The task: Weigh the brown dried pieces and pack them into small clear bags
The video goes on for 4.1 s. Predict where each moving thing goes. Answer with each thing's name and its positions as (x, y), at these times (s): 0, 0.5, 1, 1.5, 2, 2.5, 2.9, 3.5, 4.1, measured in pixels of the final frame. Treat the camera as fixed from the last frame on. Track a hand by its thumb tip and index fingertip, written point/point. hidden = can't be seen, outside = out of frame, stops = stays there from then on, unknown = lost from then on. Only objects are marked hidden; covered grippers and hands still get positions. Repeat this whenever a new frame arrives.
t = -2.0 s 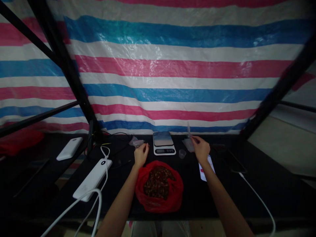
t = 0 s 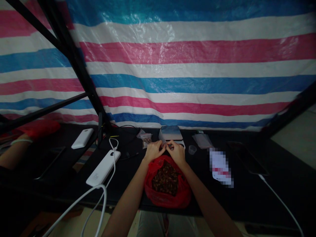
small clear zip bag: (163, 139) (166, 137) (166, 138) (161, 137) (167, 145) stops
left hand: (164, 146)/(162, 147) (164, 146)/(163, 146) (164, 146)/(163, 147) (161, 146)/(163, 141) (169, 151)/(170, 141) (169, 150)/(168, 138) (169, 149)/(166, 135) stops
right hand: (167, 145)/(168, 145) (170, 143)/(170, 143) (170, 143)/(169, 142) (168, 144)/(167, 142) (168, 143)/(167, 142) (167, 145)/(166, 139) (167, 144)/(167, 141) (167, 143)/(166, 140) (169, 142)/(168, 138)

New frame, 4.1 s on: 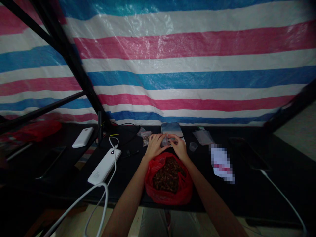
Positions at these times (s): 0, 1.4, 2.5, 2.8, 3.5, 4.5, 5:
small clear zip bag: (165, 141) (166, 141) (172, 130) stops
small clear plastic cup: (193, 146) (193, 146) (193, 146) (192, 149) (175, 167) (165, 173) (168, 174)
red plastic bag of brown dried pieces: (168, 179) (168, 179) (168, 179) (168, 179) (167, 182) (167, 179) (171, 173)
left hand: (168, 145)/(167, 134) (167, 145)/(167, 137) (155, 160)/(154, 145) (156, 170)/(157, 162) (150, 171)/(154, 172) (149, 164)/(149, 161) (154, 152)/(153, 149)
right hand: (170, 139)/(168, 136) (169, 140)/(169, 139) (190, 149)/(192, 141) (191, 151)/(191, 142) (178, 172)/(172, 163) (169, 178)/(162, 169) (170, 179)/(163, 170)

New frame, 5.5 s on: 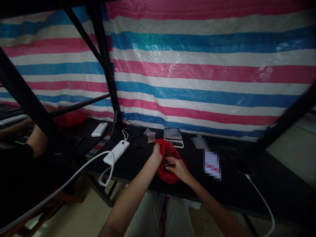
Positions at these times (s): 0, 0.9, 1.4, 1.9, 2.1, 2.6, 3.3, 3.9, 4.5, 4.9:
small clear zip bag: (173, 133) (173, 133) (173, 133) (174, 131) (176, 132) (163, 128) (167, 137) (167, 138) (167, 138) (170, 134)
small clear plastic cup: (167, 163) (180, 137) (187, 140) (189, 135) (186, 135) (184, 134) (176, 136) (175, 136) (175, 136) (184, 134)
left hand: (163, 141)/(164, 141) (156, 152)/(154, 149) (149, 145)/(154, 141) (174, 135)/(171, 127) (179, 134)/(176, 126) (164, 130)/(162, 125) (171, 142)/(169, 132) (171, 141)/(170, 133) (171, 141)/(171, 135) (173, 136)/(172, 131)
right hand: (166, 168)/(165, 159) (181, 139)/(181, 134) (185, 140)/(187, 137) (187, 136)/(190, 133) (185, 136)/(188, 133) (183, 135)/(185, 132) (176, 138)/(176, 133) (174, 139)/(176, 133) (175, 139)/(176, 134) (184, 136)/(188, 133)

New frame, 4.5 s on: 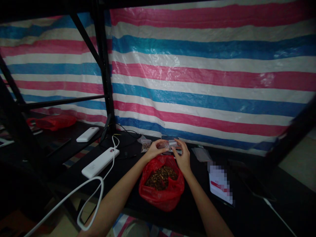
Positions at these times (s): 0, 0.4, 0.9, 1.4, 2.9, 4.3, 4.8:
small clear zip bag: (163, 145) (167, 140) (174, 143) (171, 142) stops
small clear plastic cup: (173, 144) (183, 142) (188, 142) (166, 160) (160, 162) (175, 145) (186, 141)
red plastic bag of brown dried pieces: (161, 182) (161, 182) (161, 182) (161, 182) (156, 170) (156, 180) (160, 178)
left hand: (168, 150)/(168, 142) (171, 144)/(170, 137) (173, 141)/(172, 134) (161, 165)/(162, 158) (154, 146)/(156, 147) (167, 171)/(170, 168) (165, 145)/(166, 142)
right hand: (174, 148)/(174, 141) (184, 144)/(188, 141) (188, 144)/(192, 141) (167, 167)/(165, 157) (162, 168)/(156, 162) (176, 146)/(173, 140) (187, 144)/(186, 138)

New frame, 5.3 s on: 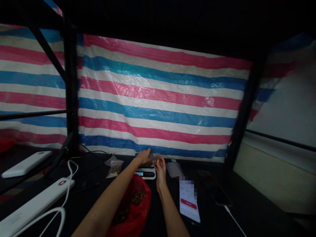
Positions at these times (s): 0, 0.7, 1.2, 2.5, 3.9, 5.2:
small clear zip bag: (152, 157) (125, 153) (126, 168) (134, 165) (138, 148) (140, 160)
small clear plastic cup: (157, 158) (150, 158) (146, 160) (140, 162) (152, 158) (125, 203)
left hand: (154, 159)/(152, 152) (128, 158)/(127, 150) (128, 170)/(133, 161) (134, 170)/(137, 163) (144, 151)/(141, 149) (119, 186)/(120, 180)
right hand: (159, 159)/(160, 154) (151, 160)/(152, 155) (147, 161)/(148, 157) (141, 164)/(141, 159) (154, 161)/(155, 156) (128, 210)/(126, 200)

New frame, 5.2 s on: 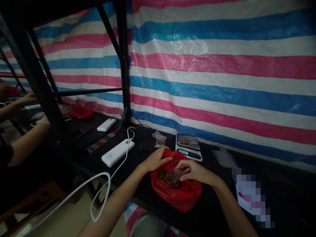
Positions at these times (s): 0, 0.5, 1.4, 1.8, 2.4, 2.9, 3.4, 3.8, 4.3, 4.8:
small clear zip bag: (187, 140) (187, 140) (187, 140) (187, 140) (192, 140) (193, 138) (184, 144) stops
small clear plastic cup: (177, 173) (175, 175) (185, 150) (201, 141) (218, 143) (217, 144) (201, 140) (197, 139) stops
left hand: (171, 158)/(170, 153) (165, 202)/(163, 185) (181, 220)/(179, 193) (168, 186)/(172, 175) (199, 146)/(195, 135) (198, 141)/(197, 137) (188, 145)/(188, 140) stops
right hand: (182, 180)/(177, 171) (179, 183)/(173, 173) (191, 156)/(186, 147) (203, 145)/(202, 139) (222, 146)/(219, 143) (221, 147)/(218, 144) (205, 143)/(203, 138) (200, 143)/(203, 136) (200, 143)/(200, 136) (200, 143)/(200, 136)

